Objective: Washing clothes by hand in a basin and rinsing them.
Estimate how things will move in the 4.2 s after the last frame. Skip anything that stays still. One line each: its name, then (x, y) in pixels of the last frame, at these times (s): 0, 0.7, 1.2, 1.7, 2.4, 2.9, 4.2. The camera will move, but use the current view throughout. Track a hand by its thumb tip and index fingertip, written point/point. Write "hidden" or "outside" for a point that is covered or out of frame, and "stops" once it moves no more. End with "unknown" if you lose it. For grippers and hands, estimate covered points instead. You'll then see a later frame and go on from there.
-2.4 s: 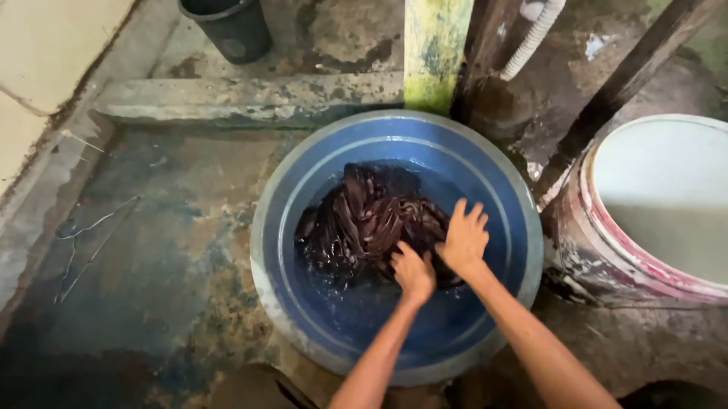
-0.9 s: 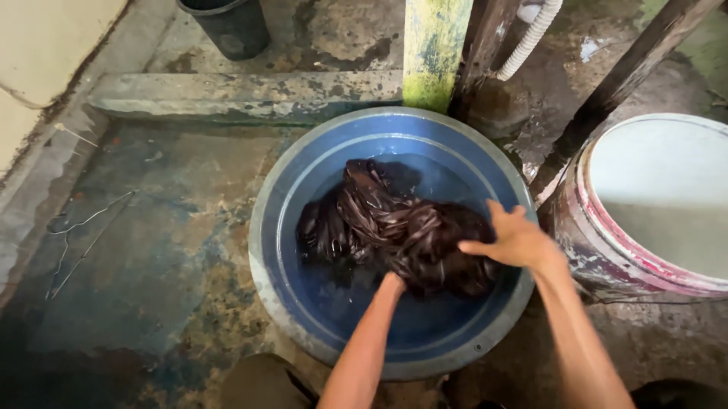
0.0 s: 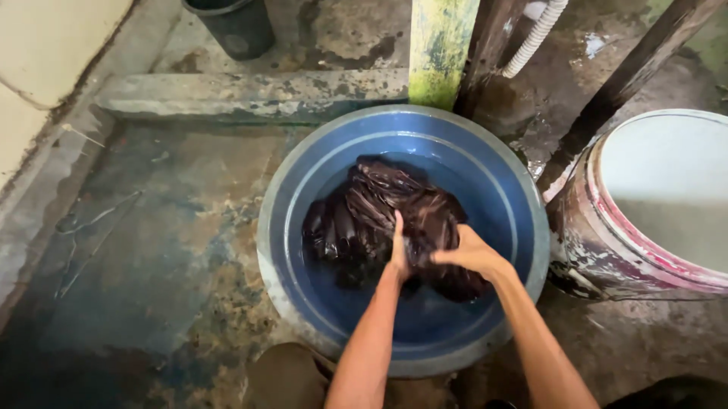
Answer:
dark brown wet garment: (412, 222) (412, 207) (397, 209) (410, 207) (399, 206) (403, 218) (410, 235)
left hand: (395, 214)/(431, 217) (403, 196)/(412, 192) (393, 244)/(401, 244) (410, 232)/(414, 234) (473, 235)/(466, 232) (417, 244)/(434, 252) (492, 287)/(481, 285)
right hand: (435, 250)/(432, 233) (473, 189)/(463, 190) (402, 252)/(427, 240) (445, 254)/(457, 238) (427, 222)/(453, 208) (442, 243)/(450, 233) (432, 277)/(441, 258)

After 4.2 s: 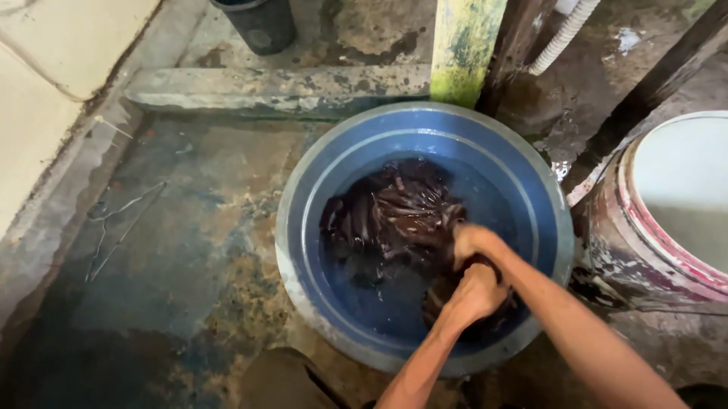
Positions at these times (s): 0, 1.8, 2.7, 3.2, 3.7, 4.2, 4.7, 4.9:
dark brown wet garment: (427, 227) (455, 249) (426, 252) (452, 258) (443, 265) (481, 207) (431, 248) (428, 249)
left hand: (508, 282)/(497, 280) (469, 242)/(462, 242) (396, 243)/(422, 244) (436, 211)/(434, 209) (479, 275)/(470, 230) (443, 279)/(432, 236) (413, 267)/(411, 218) (401, 272)/(421, 243)
right hand: (447, 270)/(457, 252) (460, 201)/(458, 222) (419, 254)/(414, 250) (464, 219)/(462, 235) (471, 268)/(463, 245) (509, 156)/(501, 144) (452, 286)/(446, 247) (444, 269)/(447, 258)

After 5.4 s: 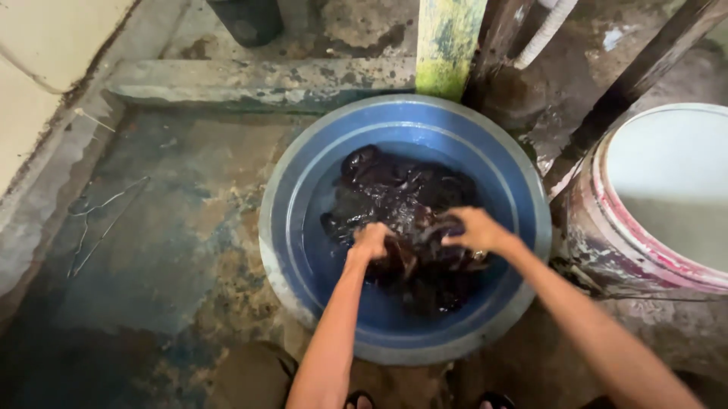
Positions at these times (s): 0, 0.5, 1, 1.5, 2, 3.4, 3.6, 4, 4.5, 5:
dark brown wet garment: (421, 239) (481, 187) (424, 179) (445, 218) (457, 183) (430, 219) (430, 224) (435, 239) (441, 226) (441, 239)
left hand: (371, 251)/(380, 230) (463, 254)/(450, 215) (403, 134)/(411, 111) (472, 153)/(493, 121) (391, 215)/(399, 218) (413, 176)/(417, 165) (393, 172)/(408, 151) (447, 209)/(441, 172) (457, 212)/(446, 193) (441, 195)/(418, 184)
right hand: (444, 244)/(441, 222) (564, 100)/(547, 99) (515, 157)/(496, 165) (465, 199)/(452, 197) (449, 152)/(450, 134) (489, 182)/(458, 182) (481, 201)/(434, 211) (437, 263)/(426, 228) (429, 244)/(440, 222) (428, 260)/(448, 195)

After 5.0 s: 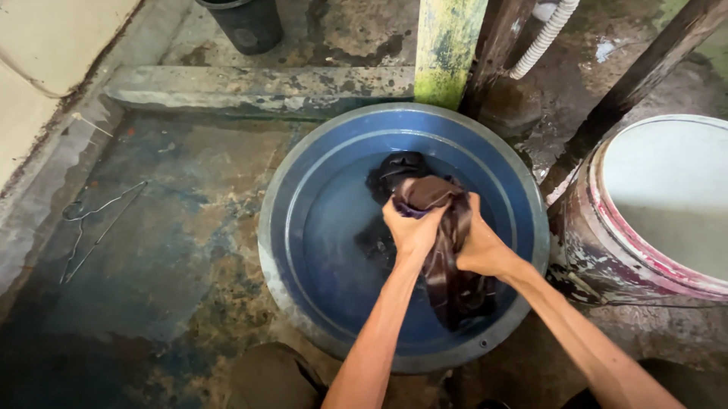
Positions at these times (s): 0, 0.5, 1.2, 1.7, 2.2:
dark brown wet garment: (446, 239) (425, 219) (435, 234) (430, 248) (485, 229)
left hand: (446, 195)/(423, 185) (374, 182)/(379, 173) (436, 206)/(427, 188) (419, 219)/(412, 220) (466, 200)/(449, 180)
right hand: (433, 259)/(452, 195) (463, 233)/(419, 257) (419, 286)/(419, 250) (430, 270)/(434, 254) (488, 256)/(484, 242)

